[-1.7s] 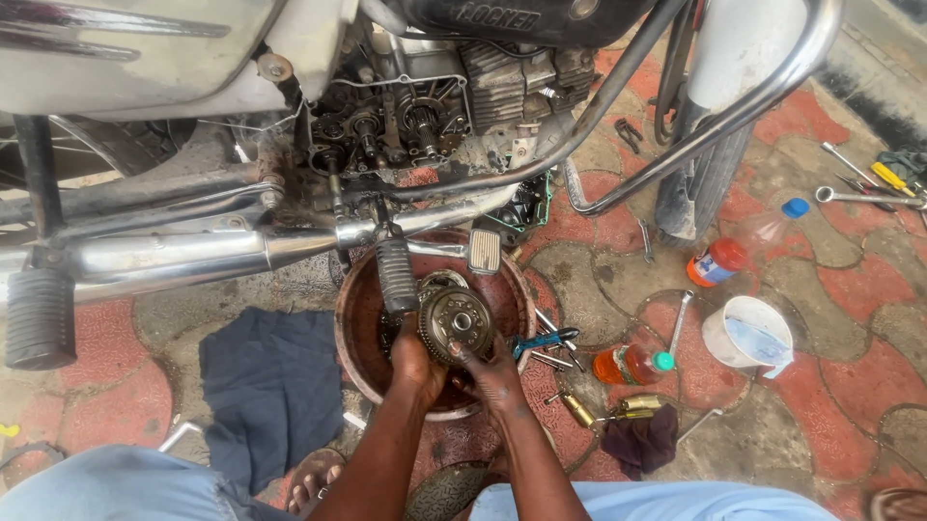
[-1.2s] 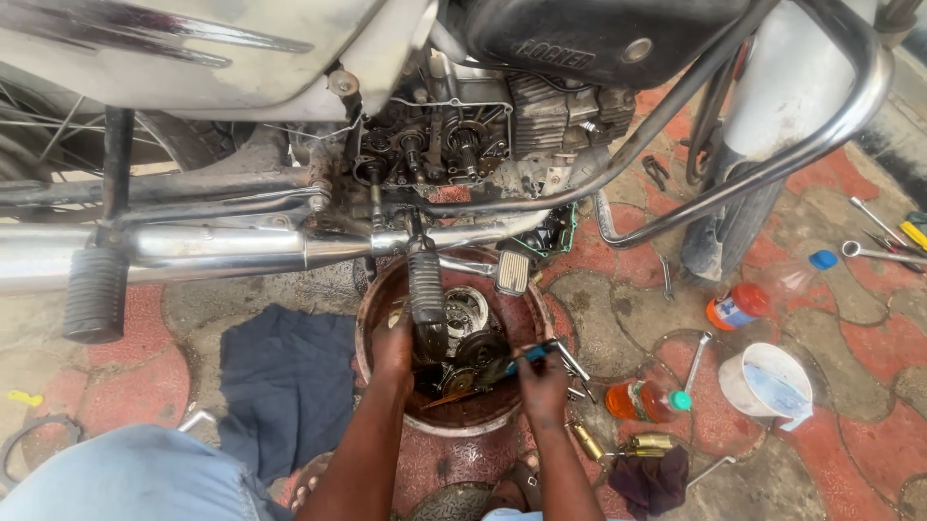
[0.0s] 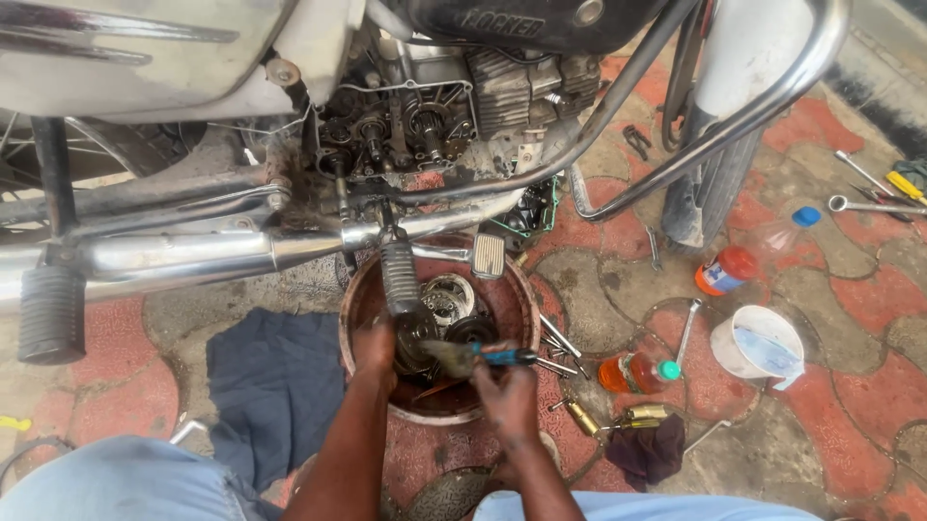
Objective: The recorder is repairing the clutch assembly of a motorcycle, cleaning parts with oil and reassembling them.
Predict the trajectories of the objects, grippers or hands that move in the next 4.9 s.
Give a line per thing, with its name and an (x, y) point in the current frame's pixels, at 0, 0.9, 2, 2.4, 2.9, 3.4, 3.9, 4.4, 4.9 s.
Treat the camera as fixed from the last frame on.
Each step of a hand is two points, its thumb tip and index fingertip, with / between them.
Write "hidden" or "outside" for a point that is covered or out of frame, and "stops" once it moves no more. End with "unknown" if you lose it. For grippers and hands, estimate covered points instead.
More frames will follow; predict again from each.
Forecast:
blue-handled paintbrush: (481, 356) (484, 355) (506, 338) (536, 345) (462, 375) stops
green-capped bottle of orange liquid: (634, 373) (634, 373) (634, 373) (634, 373) (632, 371) (543, 408) (458, 462) (468, 458) (483, 462)
left hand: (390, 303)/(394, 310) (386, 303)/(393, 310) (360, 297)/(380, 303) (394, 296)/(389, 304) (414, 292)/(401, 304) (413, 296)/(400, 307) (415, 297)/(401, 305) (420, 300)/(392, 297) (414, 294)/(397, 290)
right hand: (473, 360)/(475, 354) (478, 353)/(483, 346) (497, 338)/(504, 332) (546, 360)/(556, 357) (634, 359)/(653, 358) (551, 391)/(547, 384) (442, 444)/(438, 445) (446, 448)/(452, 449) (456, 451)/(465, 451)

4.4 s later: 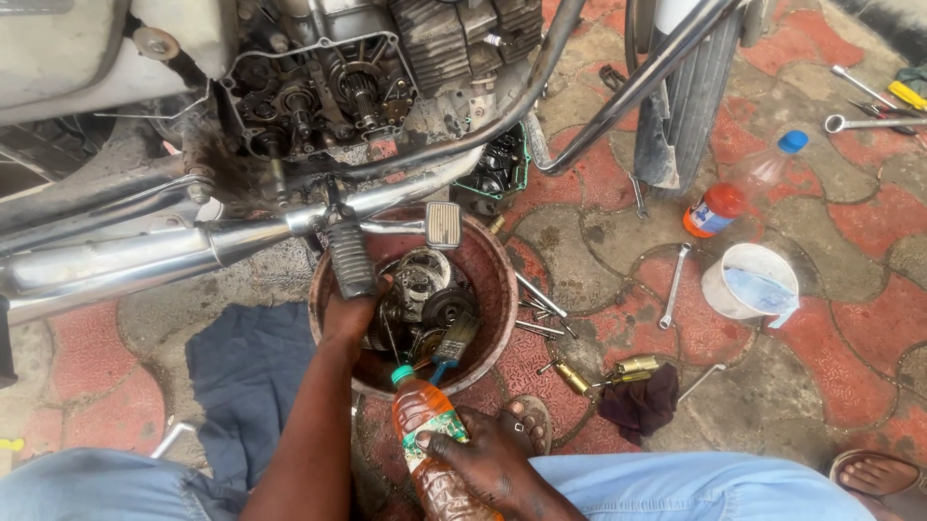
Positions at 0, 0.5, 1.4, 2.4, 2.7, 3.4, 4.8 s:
round clutch drum with gear teeth: (390, 317) (385, 312) (388, 299) (390, 313) (401, 307) (398, 307) (391, 298)
green-capped bottle of orange liquid: (437, 449) (453, 452) (459, 432) (450, 435) (453, 438) (454, 445) (445, 438)
left hand: (390, 283)/(364, 282) (382, 277)/(369, 274) (361, 268)/(367, 265) (362, 285)/(373, 279) (396, 284)/(373, 270) (411, 293)/(383, 264) (374, 279)/(366, 271)
right hand: (426, 436)/(437, 435) (434, 438)/(450, 436) (438, 429)/(445, 425) (435, 431)/(445, 417) (441, 425)/(453, 426) (441, 425)/(454, 429) (438, 422)/(450, 411)

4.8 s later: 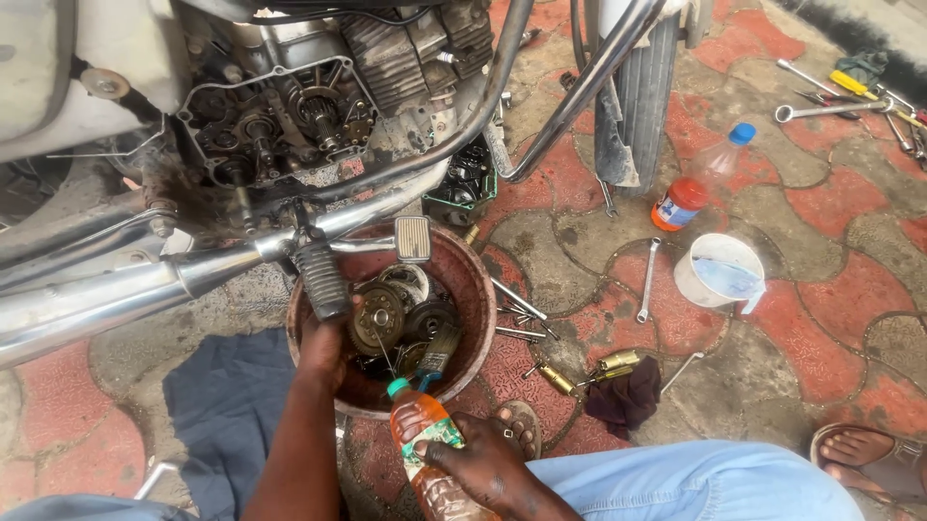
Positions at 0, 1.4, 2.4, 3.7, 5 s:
round clutch drum with gear teeth: (375, 318) (387, 318) (378, 314) (389, 350) (385, 331)
green-capped bottle of orange liquid: (435, 454) (442, 447) (444, 448) (457, 446) (479, 451)
left hand: (356, 301)/(348, 293) (390, 309)/(362, 297) (394, 318)/(366, 308) (364, 338)/(372, 330) (320, 315)/(360, 311)
right hand: (429, 439)/(441, 428) (429, 425)/(440, 421) (431, 430)/(438, 427) (449, 440)/(448, 442) (460, 431)/(467, 425)

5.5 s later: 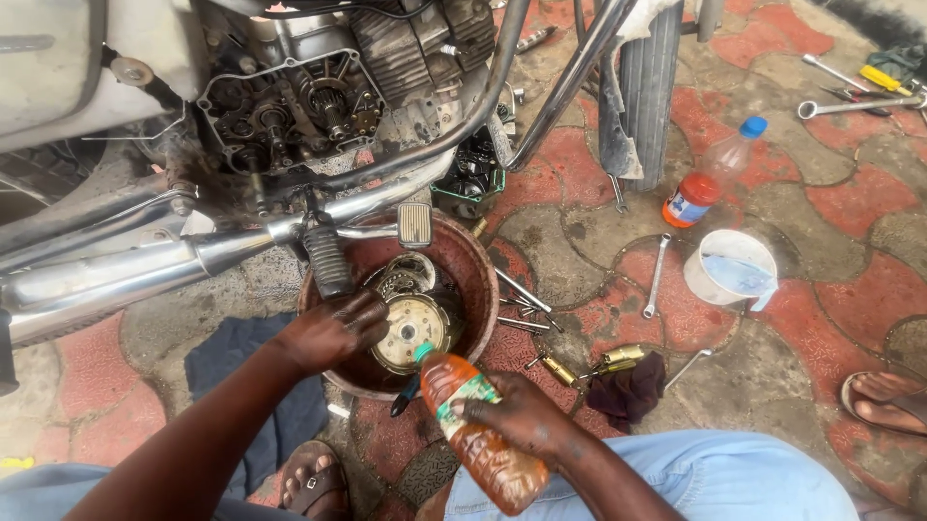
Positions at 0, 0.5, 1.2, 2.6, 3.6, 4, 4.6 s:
round clutch drum with gear teeth: (410, 333) (413, 329) (404, 334) (287, 362) (258, 343) (290, 365) (290, 365)
green-capped bottle of orange liquid: (478, 427) (475, 438) (490, 449) (496, 365) (530, 304) (618, 322) (648, 297)
left hand: (357, 340)/(377, 323) (370, 334)/(379, 316) (382, 337)/(394, 322) (267, 391)/(256, 367) (263, 393)/(277, 360) (351, 378)/(373, 354) (389, 311)/(391, 296)
right hand: (457, 413)/(458, 403) (457, 418)/(458, 407) (470, 424)/(487, 418) (498, 370)/(502, 328) (528, 313)/(548, 271) (621, 332)/(633, 279) (646, 310)/(660, 263)

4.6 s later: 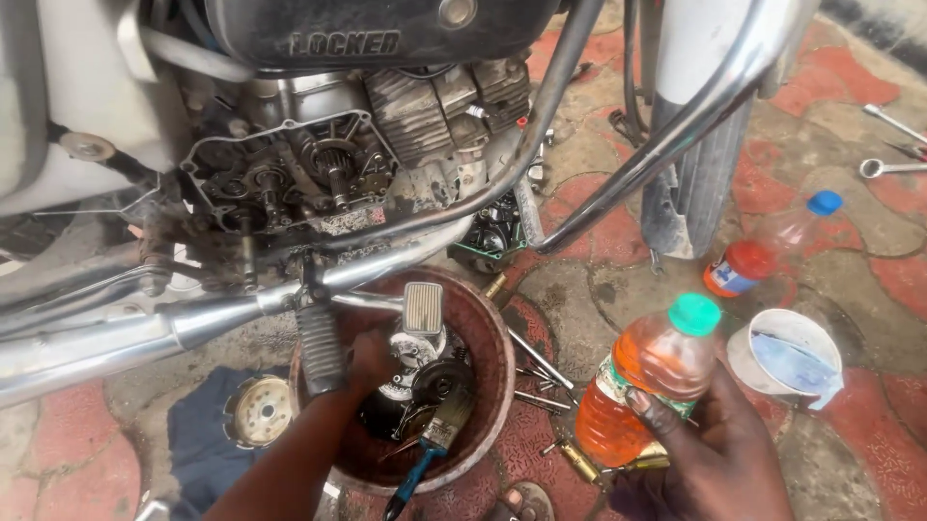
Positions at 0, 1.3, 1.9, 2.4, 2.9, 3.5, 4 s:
green-capped bottle of orange liquid: (645, 385) (621, 397) (507, 471) (469, 512) outside (491, 520) outside
dark metal clutch plate assembly: (385, 411) (375, 372) (379, 377) (386, 392) (382, 394) (393, 398) (392, 386)
left hand: (375, 352)/(379, 335) (359, 344)/(355, 351) (366, 347)/(373, 342) (370, 372)/(361, 369) (391, 376)/(385, 376) (381, 378)/(382, 369) (383, 370)/(370, 354)
right hand: (642, 401)/(659, 344) (623, 411)/(638, 362) (503, 467)/(507, 429) (448, 515)/(476, 446) outside/(469, 485) outside/(480, 474) outside/(483, 481)

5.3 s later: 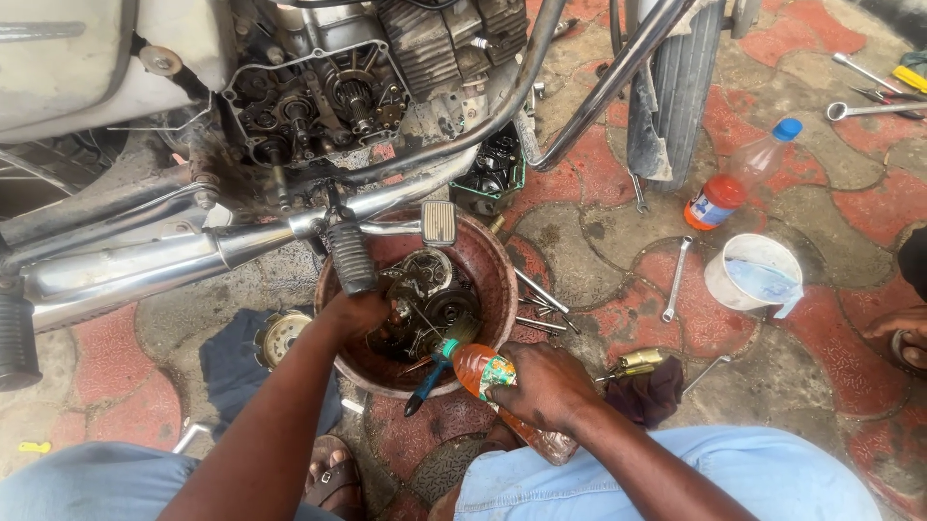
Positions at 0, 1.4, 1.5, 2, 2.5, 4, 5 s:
green-capped bottle of orange liquid: (507, 398) (514, 390) (511, 394) (515, 399) (513, 412) (517, 383) (524, 378)
dark metal clutch plate assembly: (400, 313) (401, 309) (401, 309) (397, 304) (400, 295) (408, 304) (406, 289)
right hand: (492, 395)/(503, 363) (494, 390)/(505, 358) (495, 391)/(505, 357) (499, 393)/(512, 355) (498, 407)/(509, 367) (499, 381)/(509, 346) (505, 368)/(524, 341)

